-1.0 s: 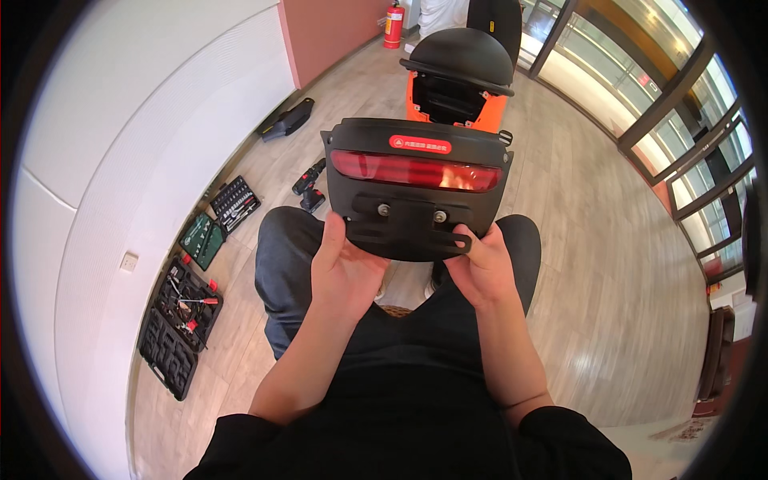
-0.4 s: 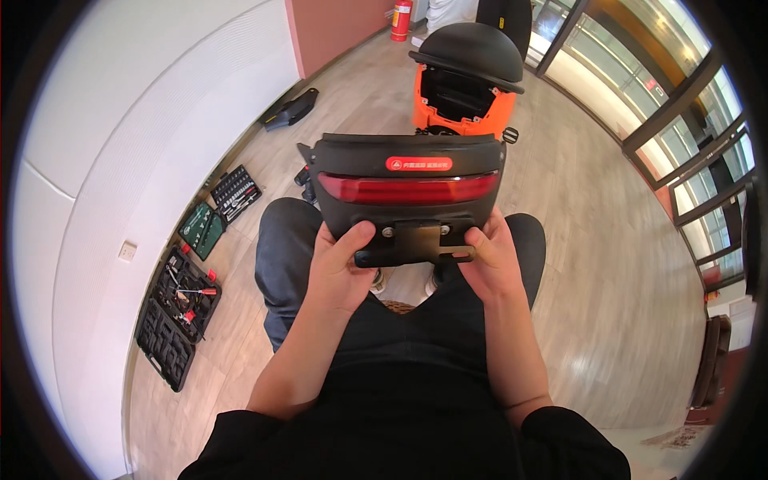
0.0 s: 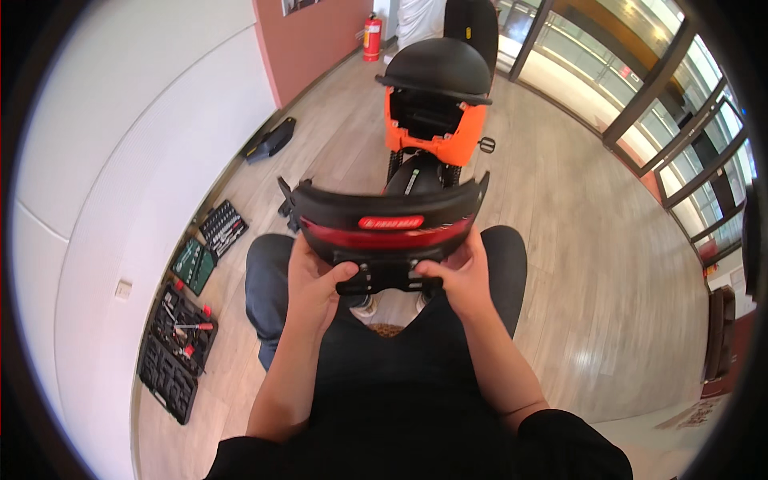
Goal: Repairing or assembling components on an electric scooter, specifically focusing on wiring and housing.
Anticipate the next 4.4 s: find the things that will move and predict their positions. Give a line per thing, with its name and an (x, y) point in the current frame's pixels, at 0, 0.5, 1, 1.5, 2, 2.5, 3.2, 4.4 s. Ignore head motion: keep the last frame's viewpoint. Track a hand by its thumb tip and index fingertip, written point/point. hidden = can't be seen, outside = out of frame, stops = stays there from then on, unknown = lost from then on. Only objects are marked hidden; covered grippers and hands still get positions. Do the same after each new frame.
black rear housing panel with red tail light: (385, 236) (422, 215) (418, 258) (421, 266) (420, 264) (420, 262) (418, 255) (395, 214)
left hand: (358, 265)/(331, 219) (386, 217)/(361, 181) (382, 255)/(388, 247) (383, 267)/(383, 264) (382, 264)/(380, 260) (380, 265)/(378, 261) (381, 256)/(384, 248) (380, 229)/(360, 195)
right hand: (411, 268)/(440, 209) (440, 226)/(463, 205) (456, 249)/(470, 249) (460, 252)/(472, 254) (461, 251)/(469, 248) (460, 252)/(469, 250) (459, 252)/(467, 247) (423, 220)/(427, 210)

